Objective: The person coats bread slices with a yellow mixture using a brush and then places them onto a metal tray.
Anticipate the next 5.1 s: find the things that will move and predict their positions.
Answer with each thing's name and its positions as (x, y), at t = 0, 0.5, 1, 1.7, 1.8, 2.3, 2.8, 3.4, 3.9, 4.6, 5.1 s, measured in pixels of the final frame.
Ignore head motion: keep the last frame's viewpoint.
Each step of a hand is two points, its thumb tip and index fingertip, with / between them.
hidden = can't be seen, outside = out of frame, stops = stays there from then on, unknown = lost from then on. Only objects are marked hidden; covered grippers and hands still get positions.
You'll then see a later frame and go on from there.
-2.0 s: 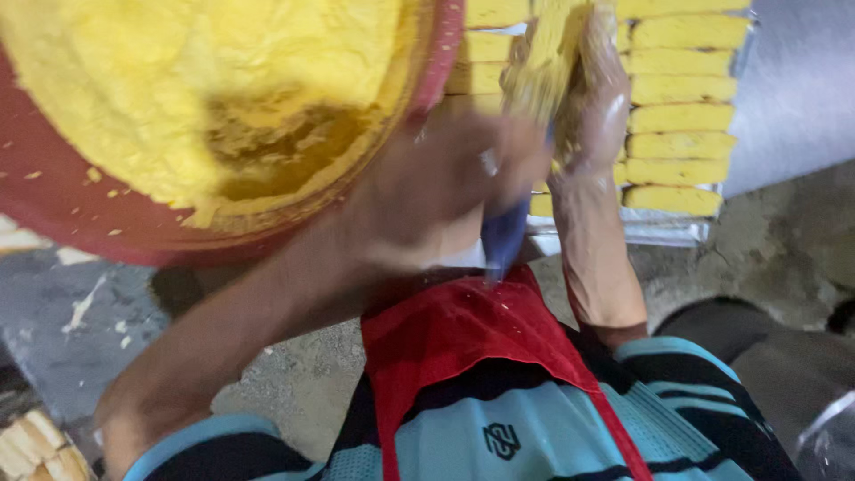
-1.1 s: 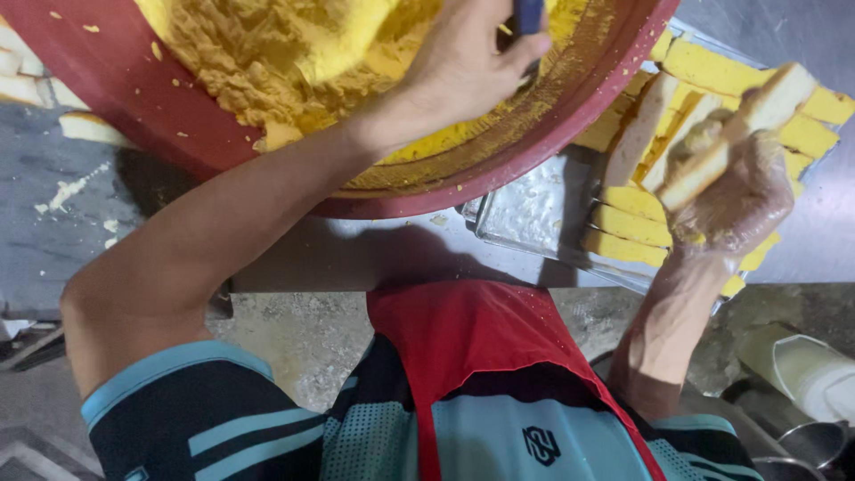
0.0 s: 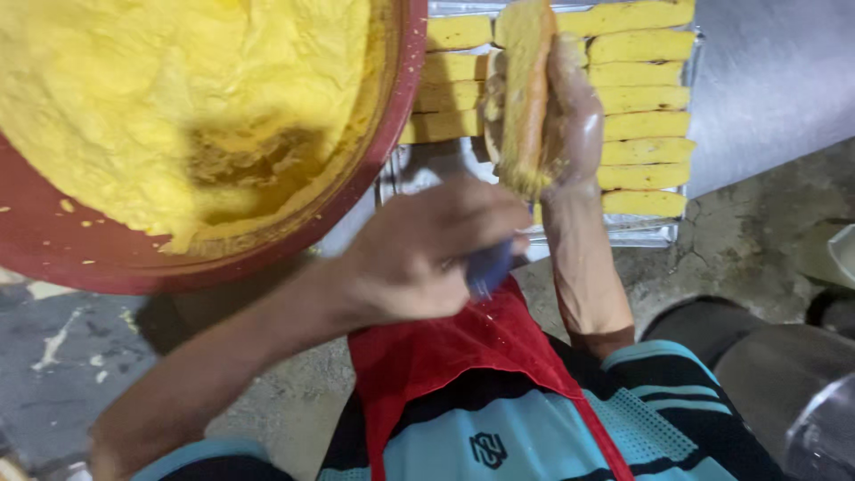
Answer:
blue-handled brush: (497, 247) (466, 225) (433, 202) (442, 83) (409, 98) (264, 161) (247, 182) (328, 91) (324, 94) (456, 52) (477, 181)
bread slice: (525, 94) (515, 107) (538, 94) (520, 145) (507, 135) (453, 156) stops
bread slice: (514, 101) (514, 101) (514, 101) (514, 101) (514, 101) (514, 101) (514, 101) (570, 60) (560, 111) (513, 99) (503, 74)
left hand: (484, 230)/(507, 213) (467, 104)/(467, 91) (475, 207)/(468, 181) (391, 99)/(387, 97) (366, 111)/(361, 107) (290, 144)/(280, 132) (282, 171)/(268, 160) (341, 84)/(335, 73) (293, 69)/(301, 65) (486, 80)/(496, 84) (490, 162)/(496, 129)
right hand: (577, 46)/(518, 41) (559, 65)/(500, 67) (592, 54)/(545, 48) (546, 116)/(515, 83) (509, 152)/(501, 92) (446, 171)/(431, 142) (464, 157)/(444, 124) (554, 100)/(581, 64) (607, 92)/(560, 60) (550, 73)/(506, 58) (545, 70)/(495, 62)

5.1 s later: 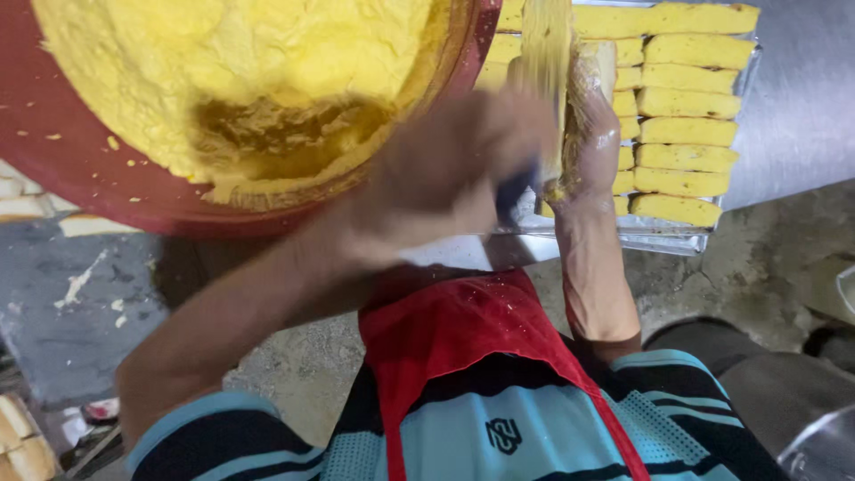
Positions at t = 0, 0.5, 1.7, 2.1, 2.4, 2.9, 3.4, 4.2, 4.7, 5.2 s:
blue-handled brush: (521, 180) (390, 48) (499, 205) (411, 150) (363, 120) (408, 48) (527, 155) (533, 235) (469, 144) (409, 59)
bread slice: (545, 73) (582, 133) (536, 96) (564, 138) (587, 121) (551, 116) (555, 89) (557, 91) (561, 126) (482, 186)
left hand: (536, 162)/(549, 128) (409, 60)/(387, 55) (508, 176)/(511, 164) unknown
right hand: (590, 74)/(538, 61) (633, 101)/(576, 85) (580, 73)/(536, 61) (630, 98)/(551, 95) (613, 109)/(586, 93) (605, 94)/(557, 82) (594, 69)/(539, 64) (611, 47)/(546, 53) (638, 86)/(603, 46) (471, 205)/(452, 172)

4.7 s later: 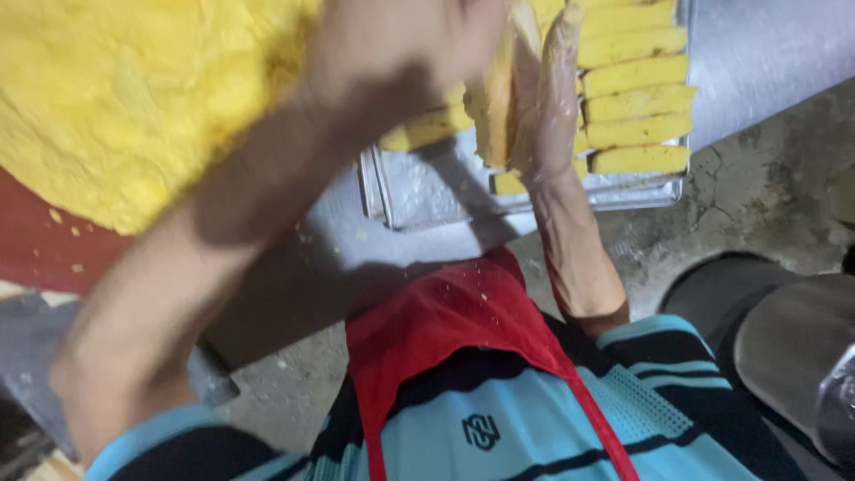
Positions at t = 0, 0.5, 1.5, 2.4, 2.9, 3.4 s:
blue-handled brush: (373, 143) (297, 59) hidden (394, 57) (356, 48) (337, 43)
bread slice: (500, 100) (432, 176) stops
bread slice: (525, 24) (525, 24) (559, 37) (465, 86) (456, 106) (507, 102)
right hand: (576, 41)/(537, 2) (432, 196)/(405, 165) (564, 77)/(572, 33) (529, 46)/(480, 30) (505, 45)/(450, 36) (582, 75)/(538, 38)

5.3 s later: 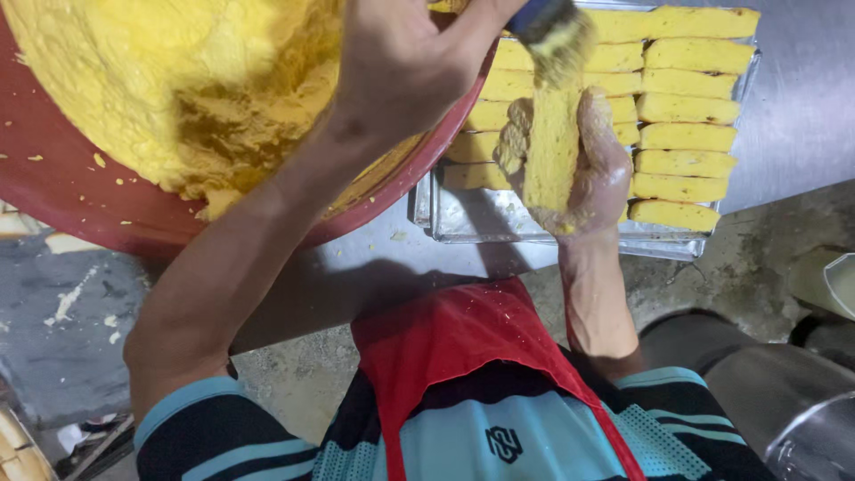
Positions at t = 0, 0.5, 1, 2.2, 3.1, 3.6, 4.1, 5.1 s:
blue-handled brush: (545, 24) (531, 201) (367, 52) (554, 147) (543, 147) (537, 146) (368, 53) (544, 58)
bread slice: (553, 140) (546, 89) (588, 134) (577, 90) (555, 99) (575, 79) (590, 130) (585, 132)
left hand: outside/(494, 14) (523, 170)/(558, 144) (383, 54)/(364, 53) (545, 131)/(585, 96) unknown
right hand: (604, 94)/(547, 89) (598, 96)/(555, 79) (630, 112)/(587, 101) (617, 56)/(562, 47) (626, 59)/(545, 57) (655, 53)/(567, 52) (611, 123)/(602, 83) (613, 120)/(579, 84)

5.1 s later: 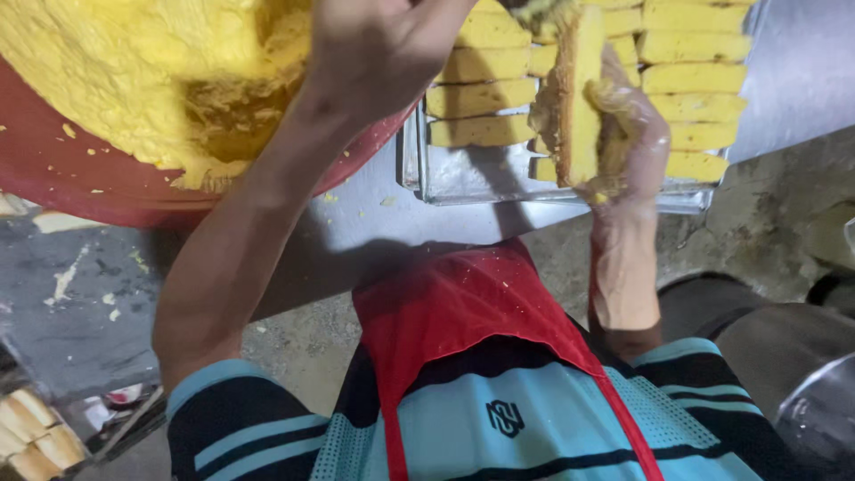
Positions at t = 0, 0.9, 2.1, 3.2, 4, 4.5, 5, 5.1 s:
blue-handled brush: (532, 11) (237, 179) (9, 471) (201, 77) (399, 44) (527, 191) (507, 25) (512, 198)
bread slice: (578, 96) (499, 140) (473, 195) stops
bread slice: hidden hidden (169, 132) (640, 124) (523, 125) (553, 71) (532, 124) (530, 75)
left hand: outside/(437, 36) (280, 158)/(259, 139) outside/(5, 455) (226, 88)/(207, 73) (442, 74)/(438, 43) (533, 133)/(550, 123) (478, 60)/(489, 61) (514, 150)/(524, 136)
right hand: (609, 84)/(572, 46) (509, 160)/(527, 104) (183, 115)/(146, 88) (706, 102)/(657, 66) (574, 97)/(526, 79) (596, 80)/(563, 55) (570, 103)/(531, 82) (570, 90)/(538, 82)

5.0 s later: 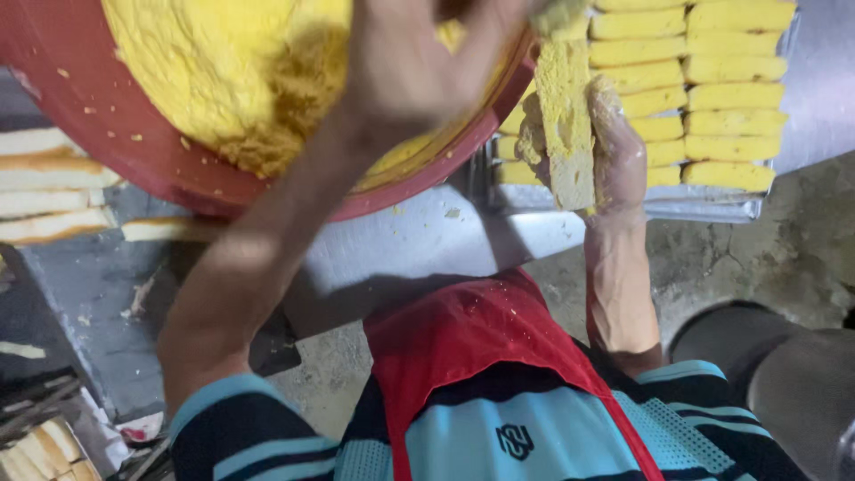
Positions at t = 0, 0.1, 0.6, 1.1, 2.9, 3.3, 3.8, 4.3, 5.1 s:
blue-handled brush: (554, 13) (556, 176) (397, 62) (403, 94) hidden (388, 97) (531, 156) (530, 232) (541, 185)
bread slice: (566, 120) (565, 74) (630, 115) (623, 109) (602, 131) (621, 120) (565, 110) (563, 104) (571, 111)
left hand: (526, 47)/(537, 48) (559, 130)/(568, 117) (385, 66)/(394, 46) (389, 66)/(387, 58) unknown
right hand: (605, 98)/(566, 80) (605, 87)/(572, 81) (671, 96)/(624, 71) (666, 94)/(616, 72) (653, 110)/(593, 81) (645, 115)/(628, 74) (598, 90)/(553, 80) (623, 52)/(563, 54) (618, 73)/(560, 76)

